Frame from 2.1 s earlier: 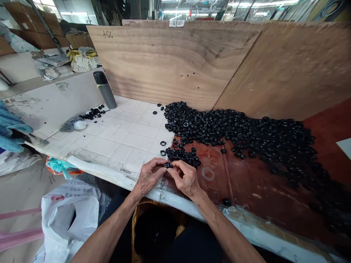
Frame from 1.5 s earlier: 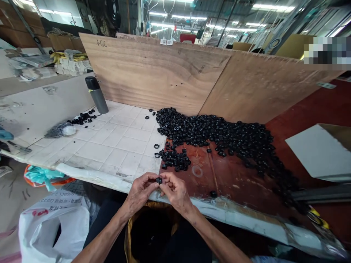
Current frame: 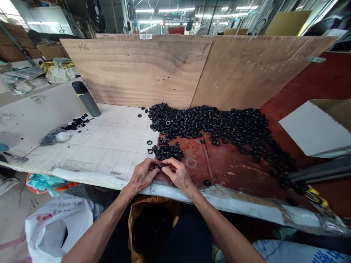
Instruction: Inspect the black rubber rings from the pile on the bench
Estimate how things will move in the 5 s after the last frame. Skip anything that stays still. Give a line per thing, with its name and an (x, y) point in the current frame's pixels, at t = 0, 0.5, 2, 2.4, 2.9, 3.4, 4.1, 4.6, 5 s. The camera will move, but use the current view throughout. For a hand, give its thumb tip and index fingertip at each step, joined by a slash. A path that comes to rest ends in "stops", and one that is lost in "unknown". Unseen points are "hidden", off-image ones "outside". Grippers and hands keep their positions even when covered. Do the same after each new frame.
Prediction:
black rubber ring: (160, 166) (161, 166) (161, 165) (160, 166) (161, 174) (158, 184) hidden hidden hidden
left hand: (158, 169)/(159, 162) (162, 169)/(161, 164) (161, 168)/(161, 164) (161, 169)/(161, 165) (161, 178)/(162, 174) (159, 188)/(160, 183) (158, 159)/(161, 158) (146, 163)/(149, 155) (150, 156)/(152, 153)
right hand: (165, 168)/(163, 164) (164, 168)/(163, 166) (165, 165)/(165, 173) (164, 168)/(162, 167) (164, 176)/(162, 176) (161, 186)/(160, 185) (165, 161)/(162, 159) (163, 163)/(160, 161) (162, 165)/(159, 158)

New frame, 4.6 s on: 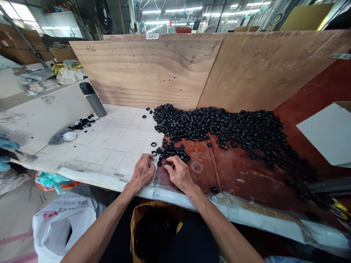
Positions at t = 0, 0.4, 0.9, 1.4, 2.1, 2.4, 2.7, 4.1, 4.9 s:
black rubber ring: (154, 153) (156, 156) (160, 164) stops
left hand: (150, 164)/(153, 157) (154, 158)/(156, 154) (160, 170)/(160, 163) (162, 170)/(161, 164) stops
right hand: (167, 166)/(164, 163) (166, 167)/(163, 161) (165, 165)/(162, 162) (165, 166)/(161, 164) (165, 166)/(159, 165) (164, 166)/(160, 164) (163, 165)/(162, 158) (163, 165)/(161, 164) (163, 164)/(168, 174)

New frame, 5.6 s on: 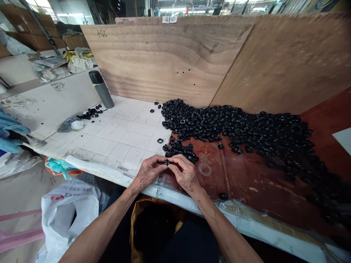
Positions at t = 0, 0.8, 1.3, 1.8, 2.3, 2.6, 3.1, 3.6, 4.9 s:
black rubber ring: (167, 162) (168, 163) (166, 163) (165, 165) (164, 164) (162, 165) (164, 166) (166, 169) (165, 169)
left hand: (167, 166)/(168, 161) (168, 166)/(168, 161) (167, 167)/(167, 162) (164, 167)/(166, 164) (164, 168)/(166, 163) (163, 169)/(165, 165) (161, 168)/(164, 166) (165, 173)/(167, 167) (163, 173)/(166, 167)
right hand: (171, 164)/(167, 162) (170, 164)/(168, 164) (170, 165)/(168, 160) (167, 164)/(168, 164) (167, 167)/(165, 164) (165, 168)/(164, 165) (165, 168)/(167, 167) (167, 172)/(168, 171) (166, 172)/(167, 176)

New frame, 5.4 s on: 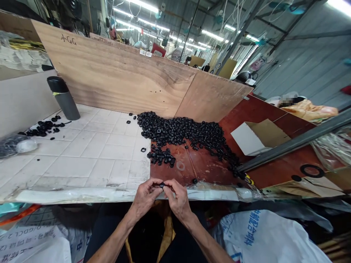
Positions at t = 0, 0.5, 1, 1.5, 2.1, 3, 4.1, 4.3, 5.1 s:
black rubber ring: (162, 185) (160, 197) hidden hidden hidden hidden hidden hidden hidden
left hand: (162, 189)/(163, 183) (158, 202)/(161, 195) (155, 163)/(154, 159) (146, 170)/(149, 162) (153, 170)/(152, 166) (155, 172)/(156, 168) (154, 170)/(154, 166) (154, 171)/(155, 168) (156, 165)/(155, 145)
right hand: (164, 185)/(163, 187) (162, 195)/(161, 199) (160, 166)/(162, 164) (160, 168)/(158, 166) (157, 170)/(157, 167) (158, 167)/(157, 174) (158, 169)/(157, 171) (157, 170)/(156, 169) (172, 167)/(174, 162)

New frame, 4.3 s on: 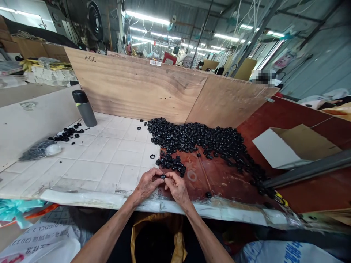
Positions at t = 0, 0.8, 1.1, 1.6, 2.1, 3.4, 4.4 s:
black rubber ring: (152, 156) hidden hidden (169, 184) stops
small bunch of black rubber rings: (171, 163) (172, 162) (177, 168) (174, 169) stops
left hand: (163, 180)/(163, 177) (166, 173)/(164, 152) (174, 188)/(171, 162) (169, 190)/(170, 181) (165, 188)/(168, 184) (169, 189)/(172, 185) (168, 190)/(170, 186)
right hand: (165, 179)/(165, 178) (183, 177)/(185, 171) (183, 181)/(183, 175) (178, 187)/(173, 178) (174, 188)/(170, 181) (172, 182)/(174, 193) (171, 190)/(170, 189)

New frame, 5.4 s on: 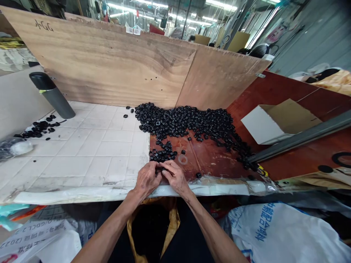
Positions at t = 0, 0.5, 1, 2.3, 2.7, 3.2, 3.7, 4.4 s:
black rubber ring: (160, 169) (161, 170) (160, 170) (160, 171) (160, 179) (159, 183) hidden hidden
left hand: (158, 172)/(160, 166) (160, 173)/(161, 168) (161, 173)/(161, 170) (161, 173)/(160, 171) (159, 181)/(162, 179) (157, 187)/(161, 184) (151, 168)/(155, 160) (152, 169)/(150, 162)
right hand: (165, 171)/(160, 163) (163, 171)/(161, 166) (163, 172)/(162, 170) (164, 171)/(164, 174) (162, 174)/(165, 182) (161, 181)/(159, 184) (168, 167)/(167, 162) (164, 168)/(162, 168)

